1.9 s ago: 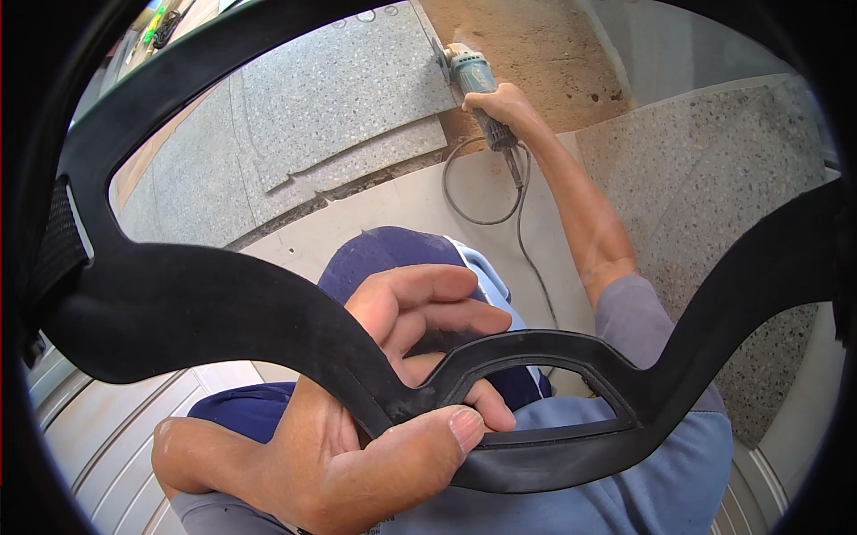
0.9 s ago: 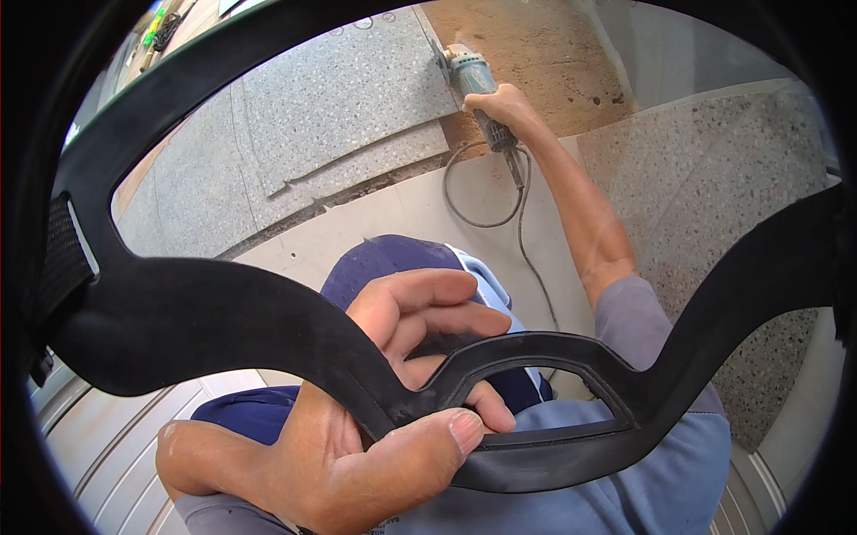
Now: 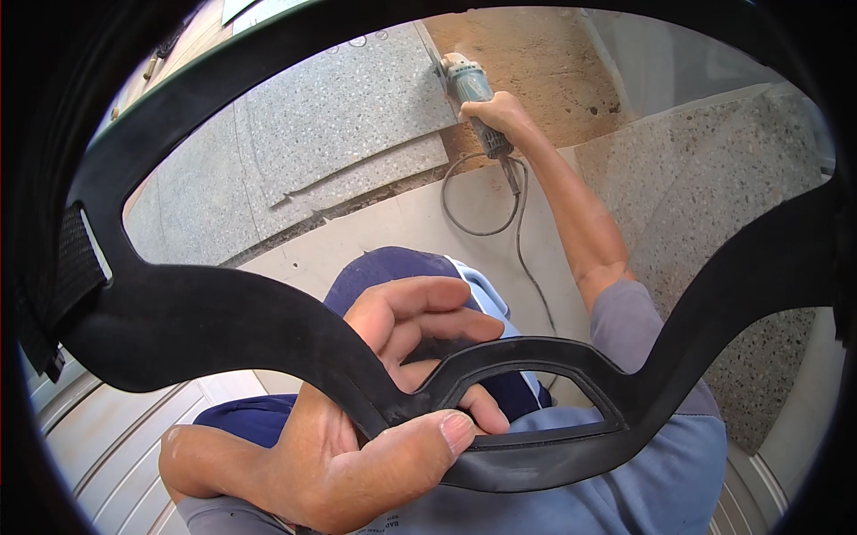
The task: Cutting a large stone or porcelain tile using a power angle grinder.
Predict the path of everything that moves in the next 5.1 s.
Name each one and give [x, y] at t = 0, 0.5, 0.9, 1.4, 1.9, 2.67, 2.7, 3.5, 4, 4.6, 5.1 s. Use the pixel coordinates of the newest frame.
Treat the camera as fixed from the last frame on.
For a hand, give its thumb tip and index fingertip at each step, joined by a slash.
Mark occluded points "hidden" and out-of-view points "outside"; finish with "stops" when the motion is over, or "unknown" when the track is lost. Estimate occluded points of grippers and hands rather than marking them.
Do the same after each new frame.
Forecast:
teal corded angle grinder: [477, 99] [475, 96] [475, 95] [476, 95] [475, 92] [474, 89] [474, 88] [472, 84] stops
black-framed clear face shield: [462, 241] [462, 237] [462, 235] [464, 235] [461, 229] [458, 222] [458, 221] [459, 218] [462, 214] [454, 206] [451, 197]
left hand: [475, 425]/[436, 303] [493, 415]/[433, 299] [468, 423]/[435, 300] [484, 419]/[437, 298] [496, 406]/[434, 294] [491, 403]/[434, 287] [492, 402]/[433, 289] [473, 398]/[434, 286] [478, 393]/[437, 282] [474, 375]/[434, 276] [461, 368]/[427, 271]
right hand: [465, 115]/[479, 118] [464, 110]/[480, 114] [463, 109]/[479, 113] [462, 108]/[478, 111] [463, 106]/[478, 111] [460, 103]/[477, 108] [460, 103]/[477, 108] [459, 100]/[475, 103] stops

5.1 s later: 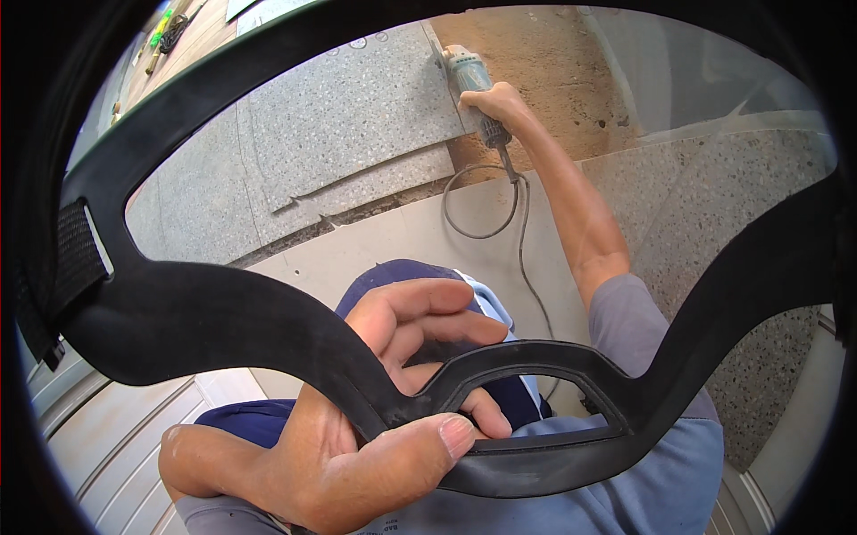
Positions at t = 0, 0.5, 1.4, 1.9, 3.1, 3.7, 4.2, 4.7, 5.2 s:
teal corded angle grinder: [478, 90] [478, 86] [473, 78] [472, 77] [474, 55] [505, 46] [503, 78] [493, 91] [492, 83]
black-framed clear face shield: [465, 243] [459, 230] [456, 215] [448, 202] [434, 125] outside outside outside outside
left hand: [474, 430]/[436, 307] [481, 413]/[431, 303] [470, 395]/[429, 289] [458, 386]/[423, 281] [463, 275]/[418, 225] unknown
right hand: [463, 105]/[479, 107] [462, 100]/[478, 104] [458, 92]/[472, 95] [456, 89]/[471, 94] [458, 68]/[474, 76] [491, 52]/[505, 67] [490, 87]/[504, 97] [482, 102]/[495, 111] [480, 94]/[493, 102]

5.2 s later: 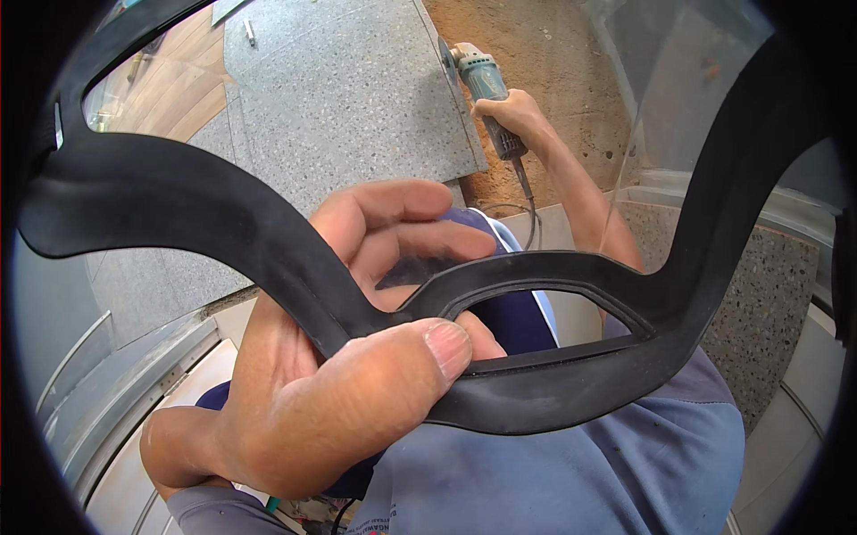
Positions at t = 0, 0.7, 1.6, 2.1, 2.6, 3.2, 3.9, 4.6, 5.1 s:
teal corded angle grinder: [490, 98] [483, 95] [476, 89] [472, 87] [470, 84] [469, 80] [466, 76] [462, 72] [460, 67]
black-framed clear face shield: [434, 138] [400, 142] [365, 150] [391, 147] [401, 146] [395, 145] [391, 130] [388, 175] [382, 171]
left hand: [478, 335]/[414, 211] [436, 332]/[399, 216] [408, 419]/[394, 204] [397, 353]/[382, 231] [405, 361]/[393, 224] [388, 360]/[391, 223] [379, 320]/[383, 206] [376, 372]/[383, 237] [367, 366]/[381, 236]
right hand: [478, 113]/[492, 116] [469, 111]/[483, 111] [461, 105]/[476, 106] [458, 101]/[474, 103] [457, 99]/[473, 101] [456, 94]/[470, 98] [452, 90]/[467, 93] [448, 86]/[464, 90] [446, 81]/[463, 84]

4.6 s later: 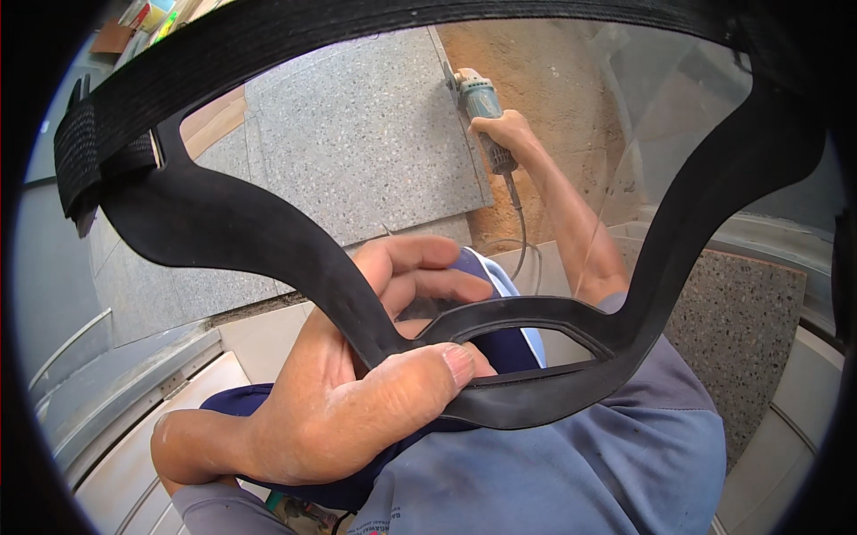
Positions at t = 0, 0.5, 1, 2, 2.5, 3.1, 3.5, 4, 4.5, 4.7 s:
teal corded angle grinder: [486, 116] [484, 111] [481, 106] [476, 98] [474, 96] [469, 90] [467, 86] [464, 78] stops
black-framed clear face shield: [466, 197] [461, 193] [453, 185] [440, 180] [432, 174] [423, 170] [420, 166] [414, 165] [410, 163] [407, 162]
left hand: [467, 359]/[440, 257] [457, 354]/[438, 255] [445, 341]/[434, 248] [432, 330]/[423, 243] [421, 318]/[420, 239] [410, 307]/[416, 233] [404, 301]/[413, 228] [396, 297]/[407, 226] [391, 291]/[404, 225] [389, 288]/[400, 223]
right hand: [473, 130]/[486, 134] [470, 124]/[485, 128] [468, 119]/[481, 122] [462, 110]/[477, 113] [461, 109]/[475, 112] [456, 103]/[472, 106] [455, 99]/[470, 103] [450, 91]/[467, 95] [448, 84]/[465, 89] [449, 83]/[464, 89]

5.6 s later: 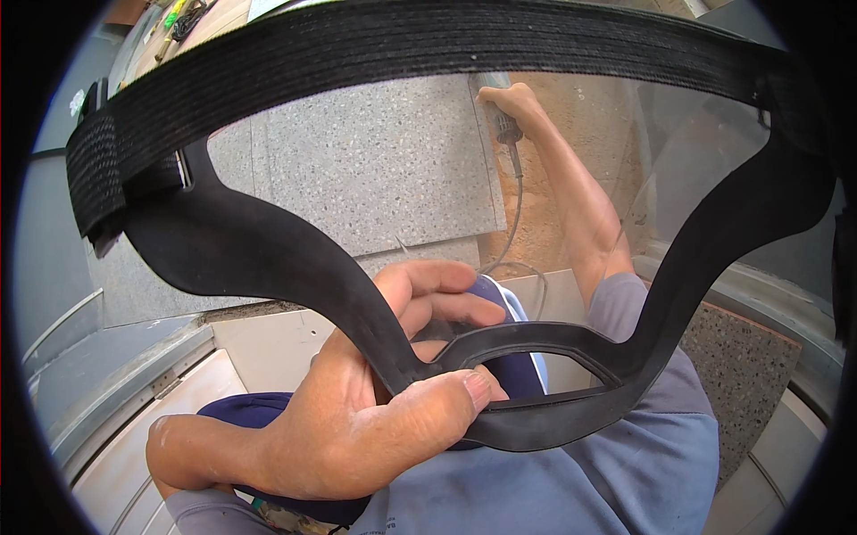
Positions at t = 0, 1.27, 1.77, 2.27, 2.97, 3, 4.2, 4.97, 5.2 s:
teal corded angle grinder: [494, 90] [493, 88] [491, 85] [491, 84] [490, 79] [489, 79] [484, 70] [479, 59] [480, 62]
black-framed clear face shield: [485, 227] [473, 204] [464, 192] [462, 185] [449, 177] [448, 176] [440, 173] stops
left hand: [483, 381]/[458, 281] [463, 358]/[450, 264] [450, 349]/[442, 254] [442, 347]/[435, 249] [426, 335]/[425, 242] [427, 336]/[425, 242] [428, 331]/[419, 239] [418, 329]/[414, 236] [419, 341]/[414, 241]
right hand: [480, 101]/[494, 106] [473, 80]/[487, 82] [472, 77]/[485, 78] [468, 66]/[481, 67] [464, 61]/[478, 61] [464, 60]/[477, 61] [464, 61]/[477, 62] [465, 65]/[479, 74] [465, 69]/[480, 77]

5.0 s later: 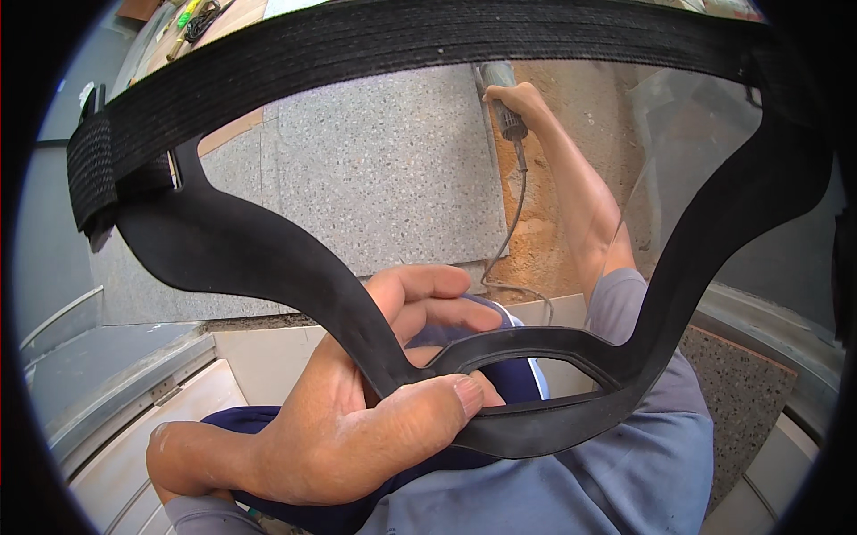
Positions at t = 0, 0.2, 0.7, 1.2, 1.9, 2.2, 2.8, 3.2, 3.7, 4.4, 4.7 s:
teal corded angle grinder: [501, 88] [502, 91] [503, 98] [499, 85] [499, 94] [502, 103] [505, 125] [510, 145] [518, 181] [529, 234] [535, 256]
black-framed clear face shield: [482, 226] [481, 231] [487, 242] [467, 213] [465, 213] [468, 228] [484, 282] [491, 310] [494, 353] [493, 386] [499, 384]
left hand: [468, 388]/[450, 284] [470, 399]/[451, 290] [472, 410]/[452, 295] [457, 377]/[437, 277] [464, 381]/[433, 280] [470, 408]/[432, 292] [486, 456]/[443, 326] [493, 478]/[448, 346] [499, 508]/[446, 373] [504, 529]/[447, 394] [503, 525]/[450, 392]
right hand: [487, 95]/[500, 104] [487, 98]/[501, 106] [490, 109]/[503, 115] [484, 93]/[497, 101] [486, 103]/[500, 110] [486, 111]/[501, 118] [491, 135]/[505, 140] [494, 157]/[509, 160] [503, 196]/[517, 197] [516, 250]/[526, 250] [521, 275]/[529, 270]

